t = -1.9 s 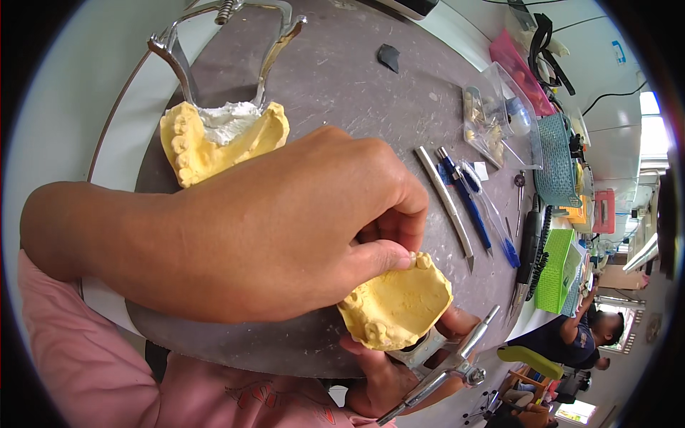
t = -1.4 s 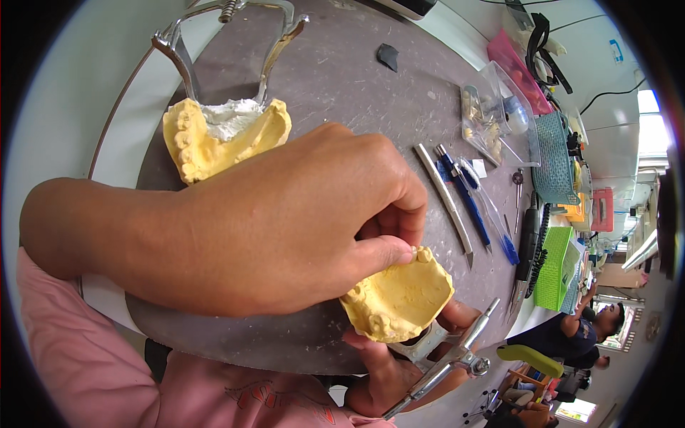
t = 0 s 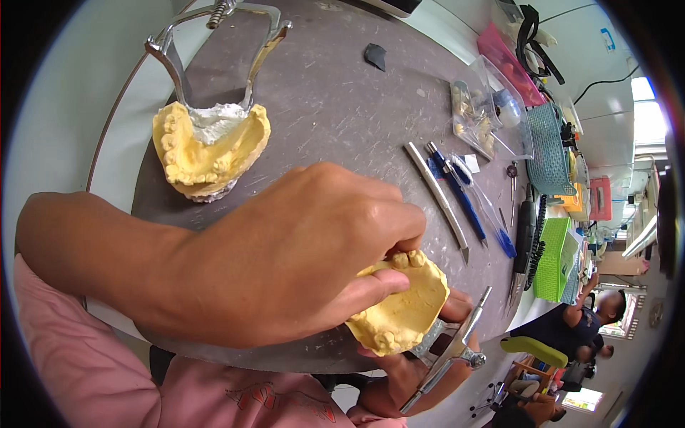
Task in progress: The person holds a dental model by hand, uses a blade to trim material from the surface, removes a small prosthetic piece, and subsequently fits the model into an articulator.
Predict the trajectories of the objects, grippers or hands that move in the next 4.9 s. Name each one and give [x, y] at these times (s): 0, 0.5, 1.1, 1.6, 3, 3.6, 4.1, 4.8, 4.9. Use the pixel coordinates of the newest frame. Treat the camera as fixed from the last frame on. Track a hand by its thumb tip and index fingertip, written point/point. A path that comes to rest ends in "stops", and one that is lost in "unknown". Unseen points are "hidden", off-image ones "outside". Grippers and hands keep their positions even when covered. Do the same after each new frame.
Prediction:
yellow upper dental model on metal articulator arm: [400, 304] [405, 301] [397, 303] [406, 316] stops
silver scalpel: [438, 196] [440, 194] [484, 381] [451, 395] [442, 385] [449, 400] [435, 408] [447, 398] [448, 396]
left hand: [392, 282]/[402, 245] [396, 274]/[391, 247] [385, 278]/[407, 250] [397, 296]/[409, 261] [386, 293]/[405, 262] [390, 299]/[406, 266] stops
right hand: [370, 329]/[420, 293] [457, 239]/[465, 215] [447, 391]/[485, 355] [395, 362]/[426, 359] [395, 356]/[428, 349] [416, 353]/[436, 360] [417, 352]/[438, 361] [425, 348]/[444, 347] [429, 351]/[449, 345]

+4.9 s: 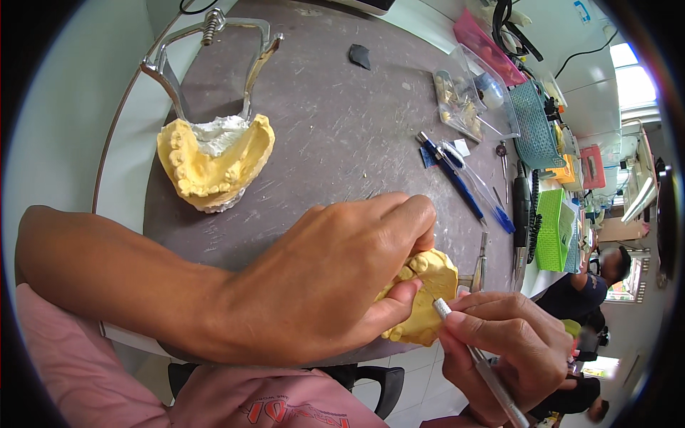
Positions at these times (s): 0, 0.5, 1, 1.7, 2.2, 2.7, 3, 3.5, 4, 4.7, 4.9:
silver scalpel: [473, 351] [458, 354] [467, 355] [464, 365] [454, 360] [444, 363] [438, 355] [444, 353] [460, 360] [473, 352] [460, 354]
right hand: [446, 327]/[464, 317] [439, 322]/[453, 324] [439, 321]/[465, 327] [433, 355]/[465, 347] [427, 345]/[449, 339] [403, 355]/[424, 342] [418, 329]/[437, 340] [431, 331]/[436, 327] [434, 338]/[454, 333] [443, 333]/[454, 322] [437, 337]/[445, 332]

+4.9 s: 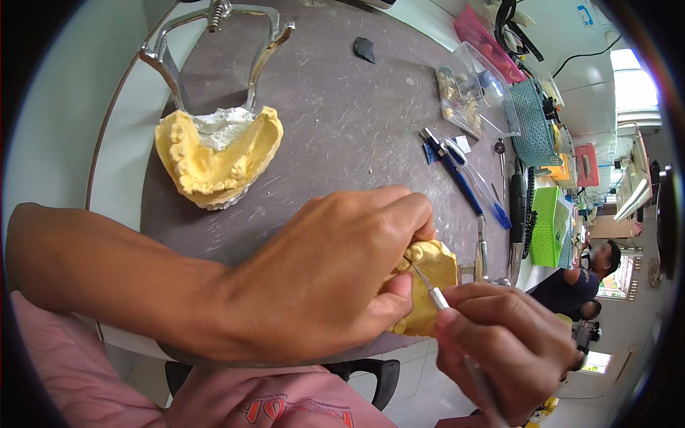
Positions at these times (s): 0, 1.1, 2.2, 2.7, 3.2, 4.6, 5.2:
yellow upper dental model on metal articulator arm: [422, 289] [422, 288] [424, 302] [421, 299] [421, 297] [417, 302] [419, 302]
silver scalpel: [463, 347] [480, 340] [475, 348] [471, 346] [465, 348] [461, 355] [467, 350]
left hand: [399, 273]/[414, 245] [400, 271]/[412, 242] [407, 282]/[433, 250] stops
right hand: [440, 331]/[450, 326] [439, 327]/[464, 322] [440, 327]/[461, 320] [444, 312]/[456, 312] [439, 309]/[455, 313] [441, 316]/[452, 320] [441, 324]/[461, 322]

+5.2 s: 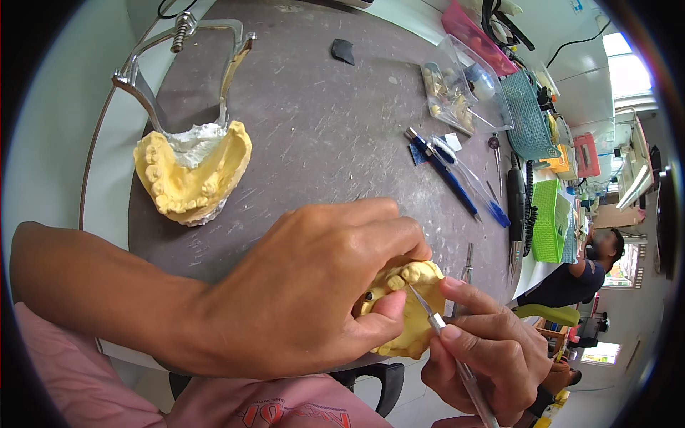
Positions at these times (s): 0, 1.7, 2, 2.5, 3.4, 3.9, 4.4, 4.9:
yellow upper dental model on metal articulator arm: [408, 310] [403, 305] [401, 303] [402, 305] [407, 307] [403, 303] [410, 313] [392, 320]
silver scalpel: [458, 361] [445, 362] [446, 359] [456, 361] [464, 361] [468, 355] [497, 351] [477, 360]
left hand: [387, 293]/[419, 255] [383, 288]/[412, 255] [381, 288]/[409, 254] [383, 289]/[410, 255] [385, 290]/[411, 256] [374, 291]/[415, 254] [385, 291]/[419, 258] [387, 294]/[421, 277]
right hand: [430, 334]/[451, 331] [420, 324]/[433, 324] [419, 323]/[430, 319] [428, 337]/[452, 339] [428, 328]/[453, 335] [434, 332]/[458, 338] [461, 330]/[482, 314] [432, 335]/[455, 330]

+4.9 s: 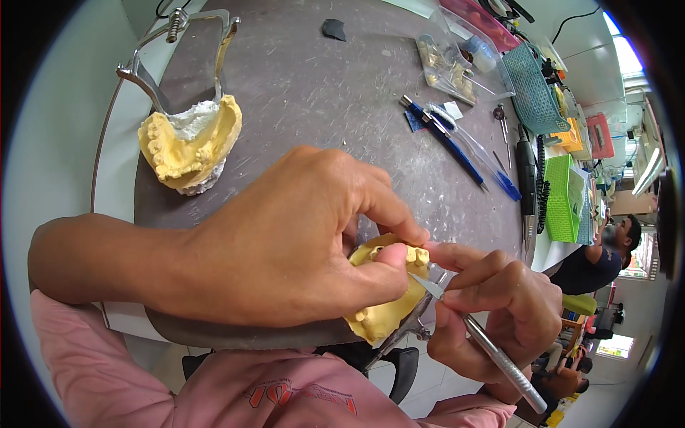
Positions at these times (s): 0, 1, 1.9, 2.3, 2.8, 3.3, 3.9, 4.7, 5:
yellow upper dental model on metal articulator arm: [387, 289] [385, 287] [385, 278] [401, 265] [404, 270] stops
silver scalpel: [481, 336] [485, 329] [514, 331] [451, 347] [450, 342] [452, 337] [452, 336] [475, 333] [467, 333]
left hand: [381, 260]/[419, 244] [379, 258]/[417, 241] [368, 247]/[410, 222] [371, 253]/[408, 206] [371, 263]/[405, 214] [374, 262]/[409, 216] [371, 263]/[405, 216] [373, 266]/[409, 218] [375, 268]/[416, 220]
right hand: [432, 306]/[456, 301] [436, 302]/[462, 294] [459, 314]/[487, 291] [423, 318]/[458, 314] [413, 306]/[434, 300] [418, 303]/[435, 297] [417, 308]/[441, 303] [438, 322]/[464, 307] [436, 318]/[468, 311]

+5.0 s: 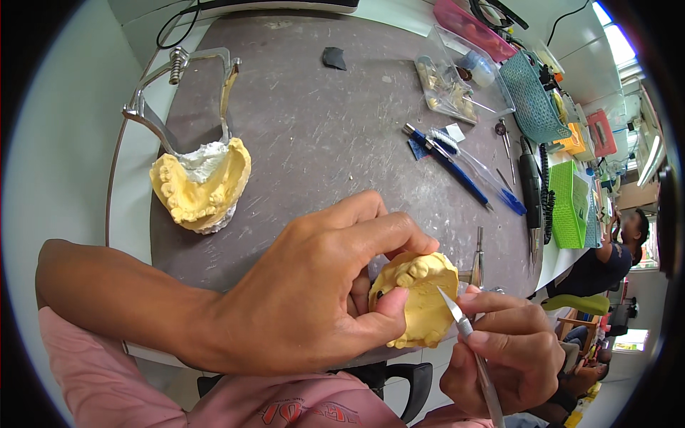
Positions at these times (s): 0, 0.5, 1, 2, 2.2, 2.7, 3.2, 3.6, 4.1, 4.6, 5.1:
yellow upper dental model on metal articulator arm: [415, 300] [420, 297] [414, 294] [418, 296] [413, 295] [422, 298] [421, 278] [412, 286] [436, 290] [443, 291] [444, 291]
silver scalpel: [476, 354] [473, 359] [463, 354] [464, 362] [484, 365] [512, 327] [511, 311] [505, 323] [566, 269] [479, 239] [479, 239]
clear and blue toothbrush: [478, 171] [478, 171] [478, 171] [478, 171] [478, 171] [478, 171] [478, 171] [478, 171] [478, 171] [482, 165] [473, 303]
left hand: [391, 296]/[429, 250] [398, 290]/[432, 246] [393, 287]/[428, 244] [398, 287]/[432, 249] [397, 287]/[433, 249] [402, 283]/[422, 246] [352, 225]/[371, 207] [395, 227]/[408, 201] [407, 345]/[415, 347] [409, 343]/[422, 339] [412, 345]/[437, 335]
right hand: [448, 341]/[477, 335] [431, 336]/[454, 324] [430, 332]/[450, 322] [431, 335]/[443, 323] [444, 338]/[475, 330] [451, 307]/[484, 264] [451, 290]/[481, 257] [441, 300]/[477, 272] [531, 241]/[527, 235] [508, 194]/[511, 185] [495, 345]/[502, 314]

